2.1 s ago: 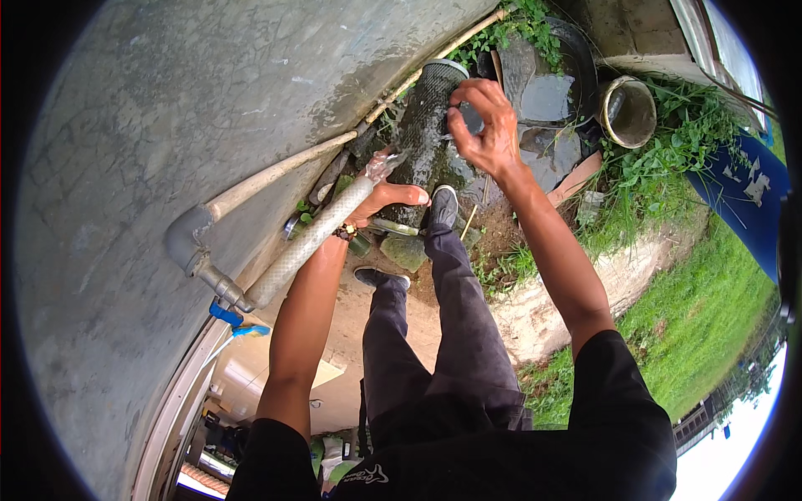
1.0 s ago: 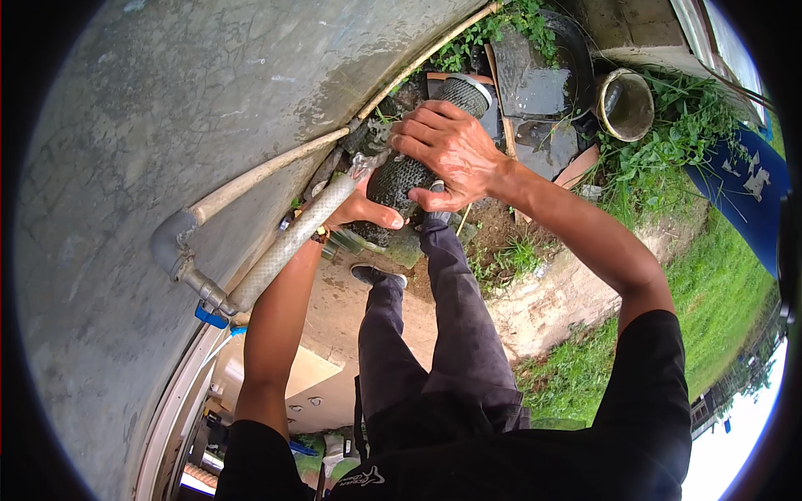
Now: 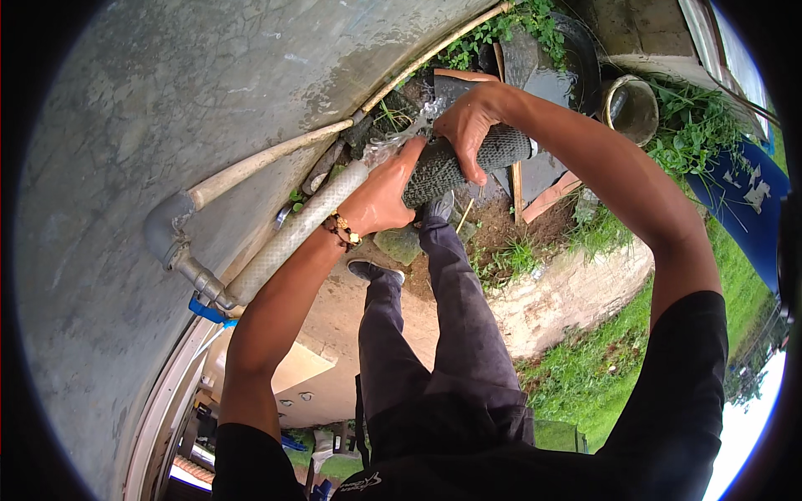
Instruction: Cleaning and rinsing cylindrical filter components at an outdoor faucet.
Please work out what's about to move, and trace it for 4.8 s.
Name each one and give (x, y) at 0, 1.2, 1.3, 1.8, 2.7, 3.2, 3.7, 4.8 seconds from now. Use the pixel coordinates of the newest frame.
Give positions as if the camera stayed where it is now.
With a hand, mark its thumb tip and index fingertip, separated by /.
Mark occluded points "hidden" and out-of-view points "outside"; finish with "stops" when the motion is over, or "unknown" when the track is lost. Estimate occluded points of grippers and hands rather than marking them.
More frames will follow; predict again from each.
dark mesh cylindrical filter cartridge: (454, 163) (409, 146) (440, 144) (445, 118) (463, 133) (417, 137) (386, 156) (409, 149)
left hand: (421, 210)/(430, 140) (391, 197)/(395, 169) (411, 187)/(407, 145) (403, 113)/(414, 89) (411, 162)/(419, 113) (369, 144)/(382, 113) (353, 200)/(372, 183) (350, 131)/(314, 86)
right hand: (481, 183)/(480, 178) (464, 142)/(453, 126) (483, 146)/(470, 130) (469, 142)/(473, 136) (513, 149)/(509, 130) (453, 163)/(462, 148) (440, 108)/(410, 95) (434, 199)/(442, 167)

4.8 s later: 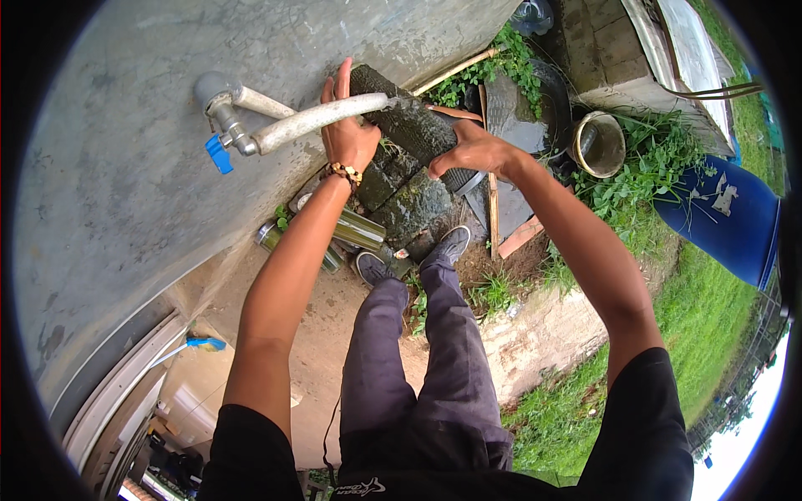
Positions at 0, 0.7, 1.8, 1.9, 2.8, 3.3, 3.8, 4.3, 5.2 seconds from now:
dark mesh cylindrical filter cartridge: (414, 129) (452, 139) (435, 152) (433, 154) (428, 163) (422, 169) (426, 171) (443, 192) (430, 155)
left hand: (365, 111)/(350, 60) (425, 89)/(460, 85) (394, 92)/(420, 77) (399, 92)/(416, 85) (383, 101)/(420, 89) (413, 102)/(425, 110) (416, 120)/(402, 107) (417, 137)/(427, 135) (444, 138)/(438, 132)
right hand: (431, 173)/(438, 156) (455, 194)/(455, 173) (457, 215)/(431, 194) (443, 206)/(450, 175) (481, 217)/(420, 210) (415, 218)/(432, 186) (437, 226)/(446, 188) (478, 269)/(444, 244) (416, 201)/(435, 193)

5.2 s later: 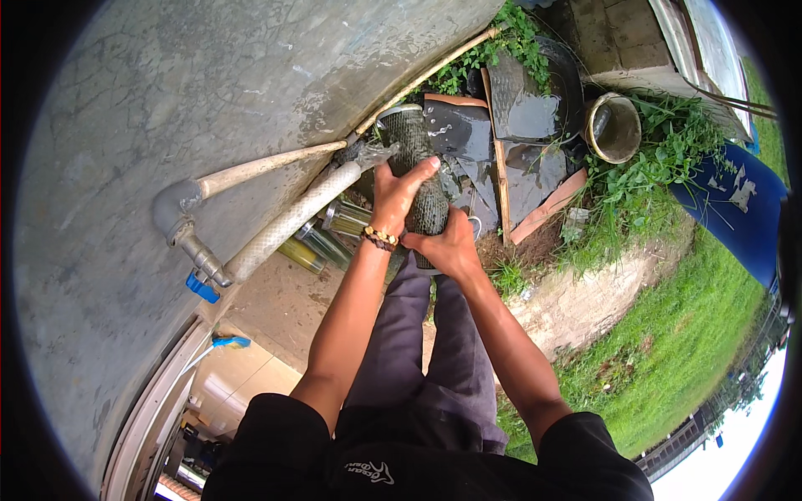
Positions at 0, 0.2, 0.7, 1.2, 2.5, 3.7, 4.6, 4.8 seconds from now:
dark mesh cylindrical filter cartridge: (417, 182) (416, 170) (401, 225) (408, 177) (400, 175) (407, 169) (400, 165) (412, 149)
left hand: (431, 162)/(426, 152) (438, 179)/(432, 169) (338, 153)/(398, 114) (421, 158)/(427, 161) (394, 122)/(411, 110) (422, 109)/(436, 108) (396, 109)/(417, 99) (414, 125)/(421, 98)
right hand: (406, 236)/(428, 218) (419, 235)/(452, 207) (410, 308)/(399, 277) (407, 246)/(446, 208) (417, 162)/(411, 149) (429, 151)/(427, 137) (408, 171)/(401, 160) (390, 204)/(377, 193)

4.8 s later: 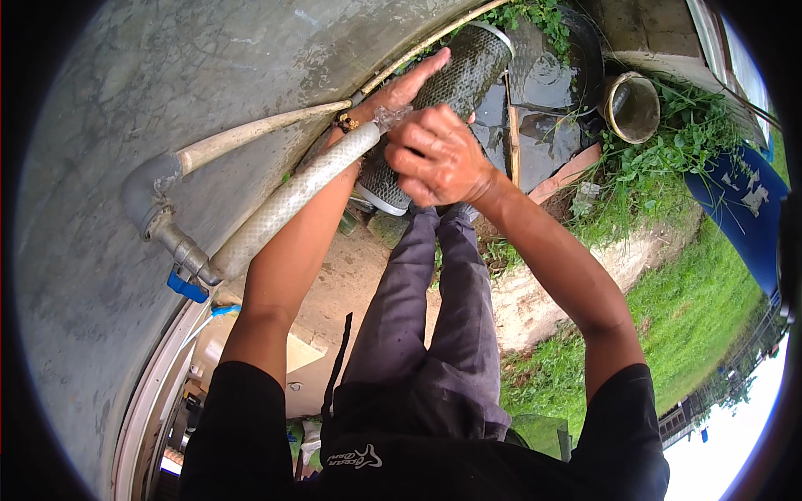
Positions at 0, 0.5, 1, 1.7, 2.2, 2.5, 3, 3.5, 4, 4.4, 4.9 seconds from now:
dark mesh cylindrical filter cartridge: (432, 110) (420, 143) (427, 157) (431, 122) (418, 107) (426, 108) (417, 107) (423, 139) (416, 142) (421, 146) (423, 139)
left hand: (437, 83)/(444, 55) (433, 94)/(448, 76) (433, 108)/(469, 128) (427, 69)/(444, 71) (408, 75)/(414, 60) (427, 68)/(445, 62) (411, 53)/(443, 64) (440, 87)/(463, 81) (420, 98)/(436, 97) (400, 80)/(434, 87) (419, 82)/(466, 130)
right hand: (407, 172)/(393, 158) (439, 133)/(438, 116) (487, 99)/(492, 86) (442, 130)/(476, 80) (386, 147)/(440, 93) (404, 144)/(464, 98) (387, 151)/(446, 95) (450, 53)/(502, 46) (479, 23)/(517, 23) (468, 25)/(497, 18) (478, 30)/(486, 44)

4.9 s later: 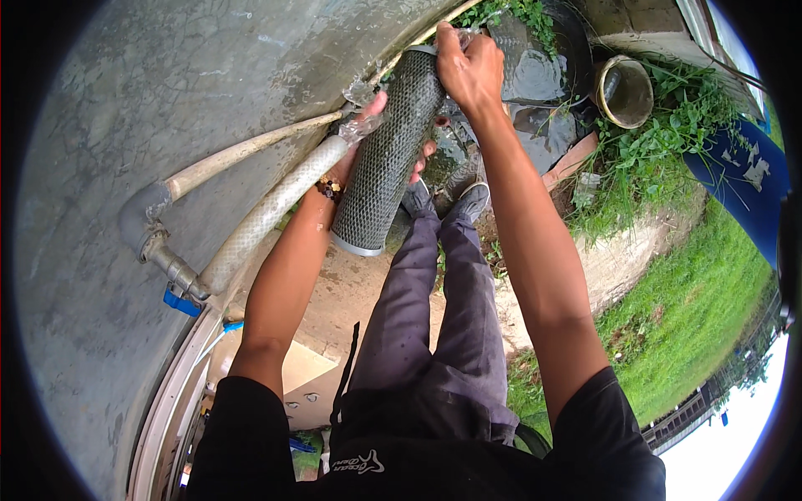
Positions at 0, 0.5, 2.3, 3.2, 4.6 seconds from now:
dark mesh cylindrical filter cartridge: (391, 148) (375, 160) (413, 162) (377, 139) (355, 122)
left hand: (380, 92)/(433, 132) (358, 112)/(409, 138) (384, 127)/(406, 141) (385, 174)/(390, 141) (352, 87)/(387, 91)
right hand: (429, 31)/(444, 42) (393, 79)/(418, 77) (411, 81)/(417, 86) (348, 143)/(369, 108) (364, 172)/(396, 131)

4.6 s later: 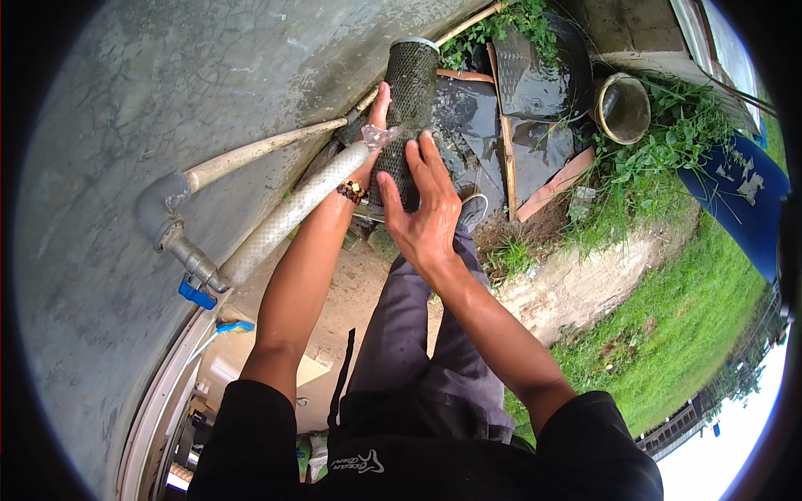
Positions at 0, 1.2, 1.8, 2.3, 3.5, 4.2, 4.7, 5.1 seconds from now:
dark mesh cylindrical filter cartridge: (403, 125) (429, 149) (429, 164) (410, 146) (426, 139) (419, 160) (410, 151) (401, 142)
left hand: (406, 92)/(436, 101) (408, 119)/(432, 113) (434, 129)/(447, 121) (374, 105)/(408, 106) (415, 111)/(438, 119) (420, 113)/(431, 95) (396, 95)/(438, 116) (378, 91)/(416, 100)
right hand: (412, 172)/(446, 139) (456, 123)/(461, 112) (447, 157)/(448, 141) (451, 95)/(454, 78) (429, 193)/(420, 165) (449, 101)/(455, 84) (431, 145)/(435, 123) (396, 159)/(419, 114)

